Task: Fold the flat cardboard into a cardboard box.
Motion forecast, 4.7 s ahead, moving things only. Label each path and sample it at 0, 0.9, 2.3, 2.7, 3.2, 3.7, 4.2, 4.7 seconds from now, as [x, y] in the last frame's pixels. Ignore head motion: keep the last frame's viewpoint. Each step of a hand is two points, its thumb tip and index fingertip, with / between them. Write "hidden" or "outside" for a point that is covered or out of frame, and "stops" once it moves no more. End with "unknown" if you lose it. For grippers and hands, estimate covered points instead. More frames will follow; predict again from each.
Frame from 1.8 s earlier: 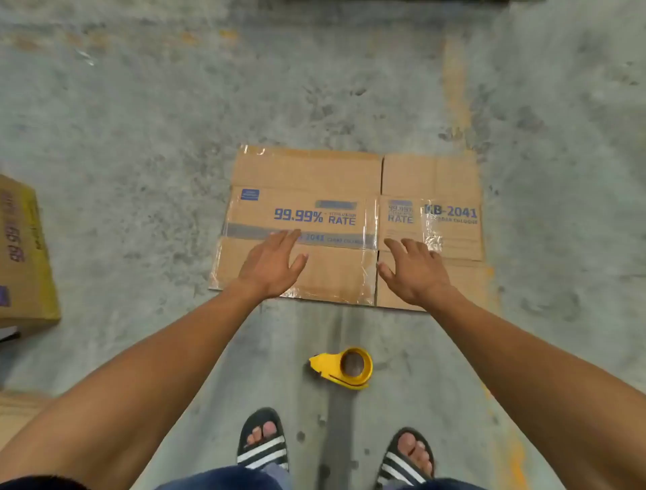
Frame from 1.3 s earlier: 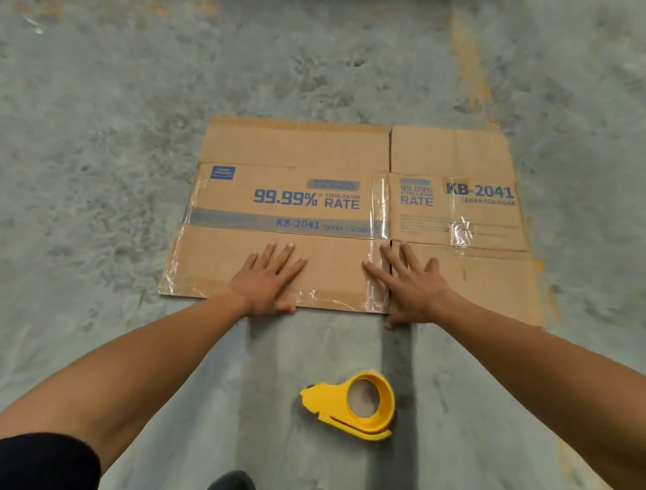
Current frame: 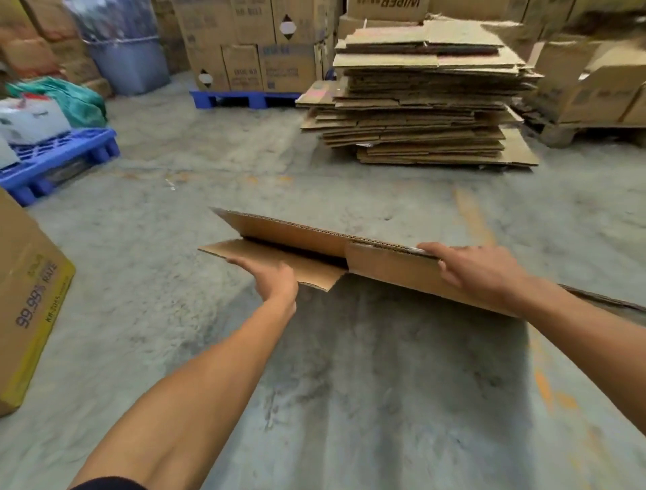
brown cardboard box: [378, 265] [428, 200] [402, 285] [401, 292] [385, 317] [382, 311] [385, 313] [377, 321]
left hand: [280, 267]/[229, 261] [293, 125]/[283, 53] [282, 183]/[304, 163] [266, 200]/[278, 167] [271, 252]/[271, 213] [290, 235]/[270, 213] [308, 235]/[281, 218] [340, 304]/[321, 291]
right hand: [438, 261]/[417, 241] [603, 141]/[605, 108] [597, 221]/[591, 181] [559, 211]/[557, 163] [513, 275]/[524, 222] [481, 237]/[488, 206] [449, 210]/[465, 198] [419, 243]/[426, 232]

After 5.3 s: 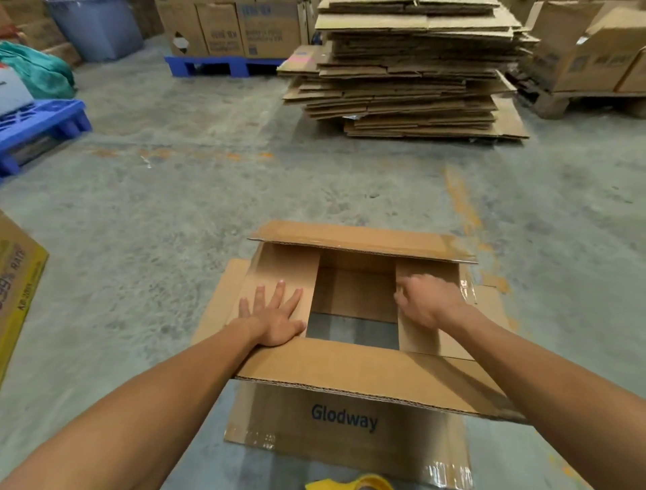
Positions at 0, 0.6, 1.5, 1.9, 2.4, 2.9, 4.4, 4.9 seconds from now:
brown cardboard box: [355, 338] [353, 329] [354, 318] [351, 355] [355, 385] [356, 375] stops
yellow tape dispenser: [353, 484] [353, 484] [353, 484] [353, 484] [353, 484] outside [381, 323] [433, 302]
left hand: [304, 321]/[300, 288] [316, 319]/[302, 298] [305, 283]/[292, 257] [299, 315]/[286, 285] [299, 334]/[283, 299] [300, 334]/[283, 299] [307, 293]/[301, 292] [371, 252]/[379, 290]
right hand: [397, 287]/[400, 286] [386, 280]/[394, 265] [421, 289]/[429, 270] [427, 321]/[434, 297] [341, 456]/[328, 434] outside [384, 274]/[362, 258] [455, 251]/[412, 234]

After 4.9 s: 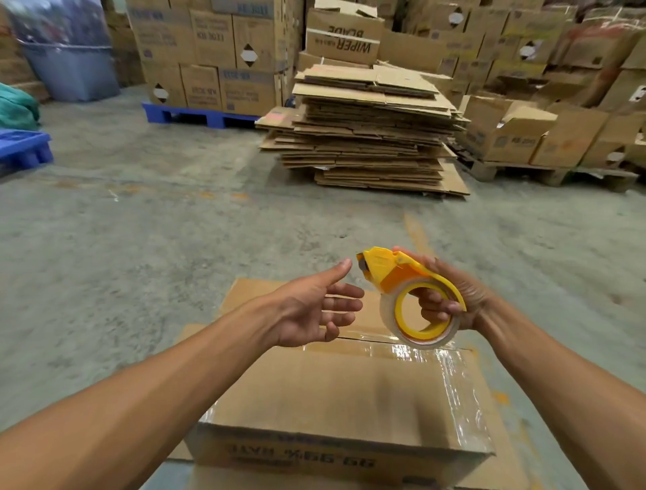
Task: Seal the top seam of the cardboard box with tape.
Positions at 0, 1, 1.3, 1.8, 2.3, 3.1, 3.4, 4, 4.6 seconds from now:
yellow tape dispenser: [414, 294] [418, 285] [416, 282] [417, 287] [418, 292] [425, 316] [412, 325] [341, 332] [276, 319]
left hand: [355, 264]/[361, 300] [383, 275]/[372, 299] [388, 286]/[371, 301] [377, 297]/[381, 295] [383, 306]/[381, 308] [361, 312]/[364, 314] [333, 317]/[330, 316] [269, 317]/[267, 318] [220, 312]/[221, 309]
right hand: [427, 259]/[389, 250] [418, 246]/[398, 277] [415, 245]/[403, 281] [419, 248]/[400, 271] [422, 255]/[386, 247] [441, 278]/[393, 263] [422, 291]/[375, 274] [339, 315]/[315, 303] [273, 312]/[259, 299]

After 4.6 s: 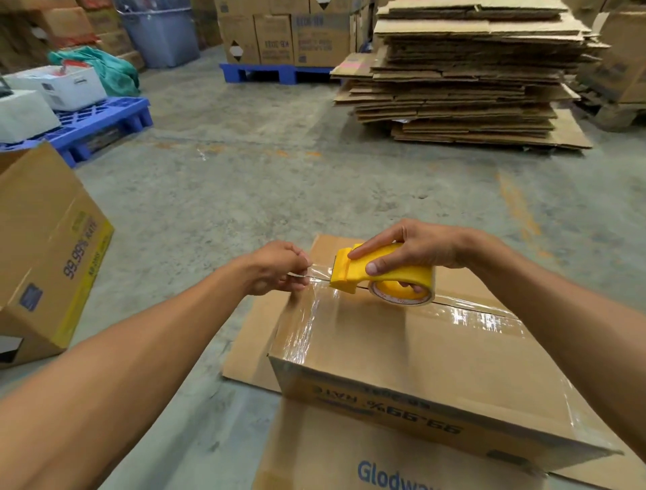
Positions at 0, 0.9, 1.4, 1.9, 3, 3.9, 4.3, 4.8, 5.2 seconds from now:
yellow tape dispenser: [386, 274] [356, 278] [352, 280] [352, 281] [355, 284] [481, 310] [478, 311] [624, 337] [620, 344]
left hand: [307, 265]/[309, 262] [289, 268]/[286, 266] [290, 281]/[288, 278] [290, 281]/[292, 285] [328, 304]/[303, 270] [353, 300]/[346, 257] [424, 329]/[416, 287] [424, 328]/[419, 287] [463, 336]/[450, 284]
right hand: [367, 268]/[350, 255] [336, 274]/[325, 262] [330, 276]/[320, 266] [330, 276]/[319, 267] [333, 285]/[320, 272] [454, 311]/[435, 295] [457, 310]/[436, 294] [605, 339]/[571, 320] [598, 348]/[567, 327]

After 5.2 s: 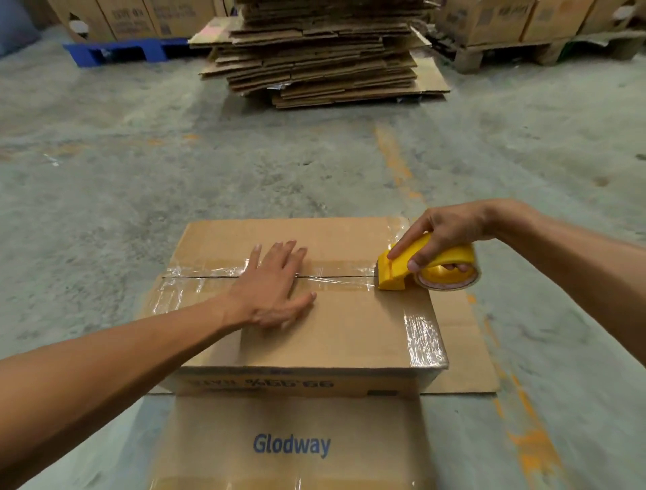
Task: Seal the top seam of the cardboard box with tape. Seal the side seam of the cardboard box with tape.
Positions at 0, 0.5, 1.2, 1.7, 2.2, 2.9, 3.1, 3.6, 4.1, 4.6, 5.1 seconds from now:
yellow tape dispenser: [428, 263] [441, 263] [489, 280] [532, 332] [531, 276] [408, 180] [398, 173] [407, 178] [509, 293] [439, 286] [419, 282]
left hand: [314, 291]/[302, 244] [406, 297]/[367, 248] [408, 297]/[385, 250] [410, 300]/[409, 260] [441, 296]/[425, 293] [322, 152]/[339, 200] [332, 151]/[350, 198] [350, 182]/[351, 187] [345, 215]/[343, 214] [401, 194]/[399, 198] [400, 203]/[400, 207]
right hand: [413, 270]/[392, 259] [427, 266]/[403, 255] [474, 272]/[449, 265] [508, 341]/[490, 336] [494, 277]/[479, 263] [411, 129]/[379, 134] [400, 118]/[372, 128] [408, 123]/[377, 132] [492, 258]/[469, 240] [419, 252]/[428, 240] [401, 250]/[411, 238]

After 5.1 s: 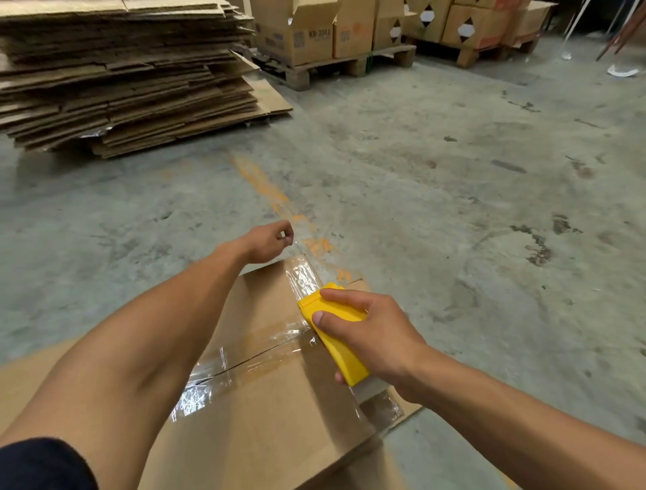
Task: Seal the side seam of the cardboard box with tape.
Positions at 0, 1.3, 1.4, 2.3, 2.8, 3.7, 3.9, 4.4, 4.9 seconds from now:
yellow tape dispenser: [341, 338] [341, 343] [349, 349] outside outside outside outside [345, 302] [55, 390]
left hand: [287, 239]/[288, 243] [301, 252]/[303, 255] [302, 253]/[301, 257] [309, 258]/[308, 235] [418, 397]/[420, 389] [416, 433]/[415, 414] [408, 433]/[422, 406] [314, 489]/[336, 420] outside
right hand: [309, 312]/[314, 289] [307, 316]/[312, 294] [316, 322]/[319, 299] outside/[409, 468] outside/[416, 470] outside [446, 474]/[440, 466] [317, 273]/[326, 254] outside/[2, 335]

